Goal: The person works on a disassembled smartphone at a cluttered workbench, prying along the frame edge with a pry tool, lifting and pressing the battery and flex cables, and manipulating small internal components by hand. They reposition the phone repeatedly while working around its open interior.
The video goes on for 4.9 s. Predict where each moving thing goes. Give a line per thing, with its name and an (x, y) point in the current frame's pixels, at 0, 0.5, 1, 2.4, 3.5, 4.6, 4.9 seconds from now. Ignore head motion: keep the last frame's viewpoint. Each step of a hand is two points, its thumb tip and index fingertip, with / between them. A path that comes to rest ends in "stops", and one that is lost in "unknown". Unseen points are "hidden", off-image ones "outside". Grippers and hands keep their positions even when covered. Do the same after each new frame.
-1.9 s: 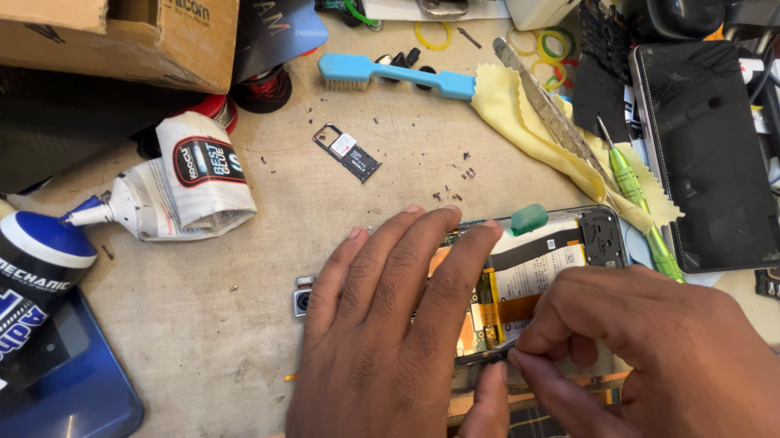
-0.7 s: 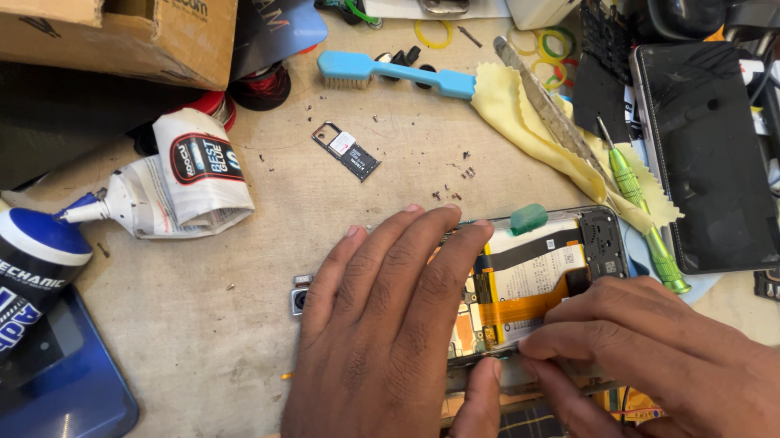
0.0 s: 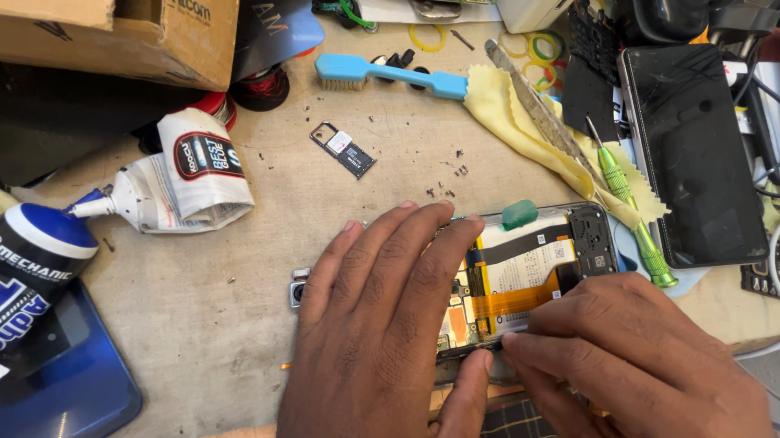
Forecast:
left hand: (480, 361)/(467, 223) (480, 363)/(466, 224) (478, 367)/(467, 222) (470, 357)/(478, 217) (474, 357)/(487, 219) stops
right hand: (512, 368)/(524, 338) (521, 370)/(524, 337) (525, 361)/(525, 334) (518, 365)/(522, 337) (516, 377)/(508, 352) (510, 367)/(509, 353) (511, 367)/(518, 346)

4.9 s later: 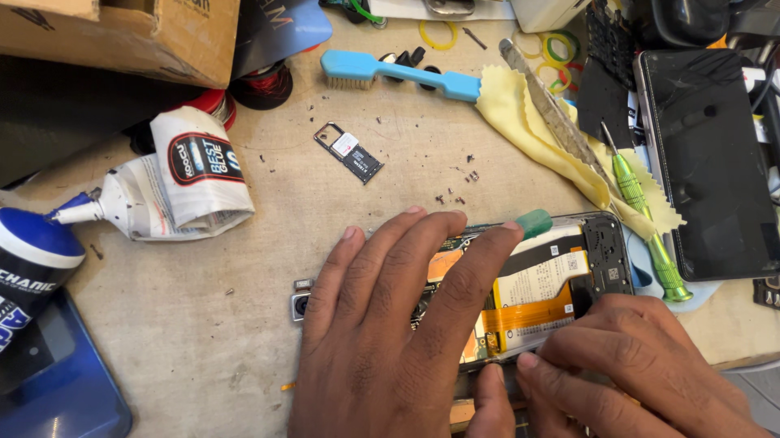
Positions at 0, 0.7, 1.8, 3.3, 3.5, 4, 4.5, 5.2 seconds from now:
left hand: (484, 373)/(502, 230) (483, 361)/(501, 228) (488, 374)/(487, 235) (494, 388)/(499, 244) (492, 388)/(494, 248) (494, 380)/(499, 239) (486, 390)/(493, 246) (491, 389)/(504, 381)
right hand: (521, 386)/(530, 366) (525, 372)/(533, 354) (539, 373)/(554, 360) (553, 386)/(550, 372) (543, 397)/(542, 378) (536, 384)/(538, 368) (540, 381)/(539, 359) (544, 373)/(539, 357)

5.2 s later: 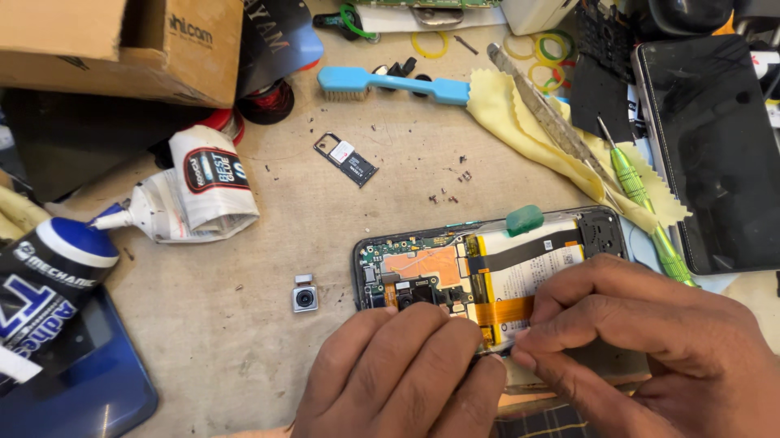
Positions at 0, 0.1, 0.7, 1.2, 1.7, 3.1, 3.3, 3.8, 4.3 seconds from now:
disassembled smartphone: (490, 288) (490, 288) (507, 279) (507, 279) (507, 279) (508, 286) (511, 281) (528, 246) (549, 238)
left hand: (480, 376)/(490, 367) (491, 388)/(493, 373) (57, 313)/outside outside/(227, 386) outside (491, 382)/(522, 321) (500, 373)/(519, 320) (501, 350)/(567, 283) (514, 346)/(580, 247)
right hand: (539, 364)/(533, 347) (539, 365)/(533, 349) (527, 340)/(535, 324) (521, 330)/(531, 318) (538, 349)/(541, 343) (555, 372)/(563, 353) (560, 362)/(572, 345) (587, 300)/(601, 284) (624, 276)/(612, 251)

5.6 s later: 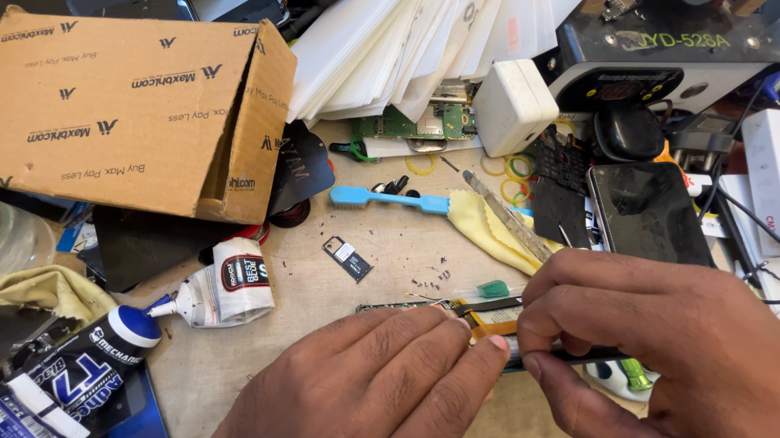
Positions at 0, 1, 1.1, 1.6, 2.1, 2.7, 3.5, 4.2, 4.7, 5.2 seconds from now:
disassembled smartphone: (485, 339) (485, 337) (486, 338) (480, 341) (477, 342) (477, 342) (479, 338) (480, 362) stops
left hand: (463, 392)/(488, 341) (460, 391)/(482, 351) (463, 391)/(485, 351) (462, 389)/(475, 366) (463, 378)/(476, 359) (466, 387)/(485, 352) (469, 384)/(491, 350) (453, 407)/(463, 398) (452, 422)/(448, 384) (454, 419)/(449, 389)
right hand: (547, 375)/(545, 351) (548, 363)/(536, 338) (546, 365)/(540, 343) (535, 372)/(537, 350) (532, 371)/(531, 347) (530, 368)/(531, 350) (532, 374)/(526, 345) (532, 408)/(535, 390) outside/(513, 417) outside/(506, 414)

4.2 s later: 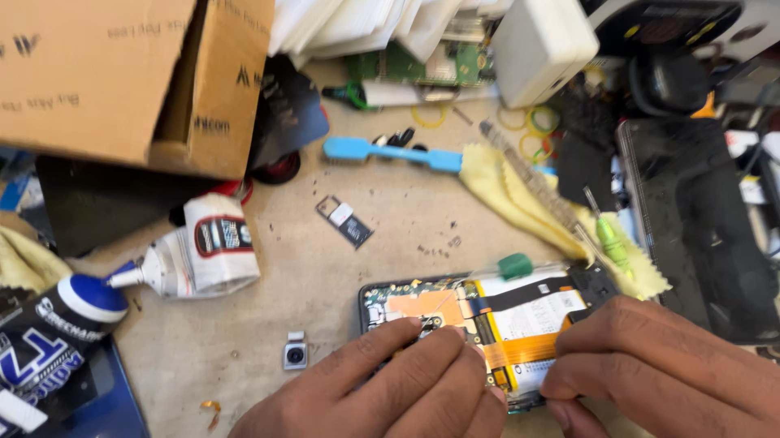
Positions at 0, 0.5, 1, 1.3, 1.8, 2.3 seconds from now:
left hand: (466, 392)/(477, 383) (462, 406)/(458, 366) (464, 401)/(459, 370) (451, 413)/(462, 405) (447, 417)/(467, 405) (453, 409)/(467, 401)
right hand: (548, 391)/(555, 373) (528, 422)/(524, 396) (522, 423)/(515, 393) (531, 435)/(515, 402) (514, 412)/(522, 399) (524, 430)/(522, 399)

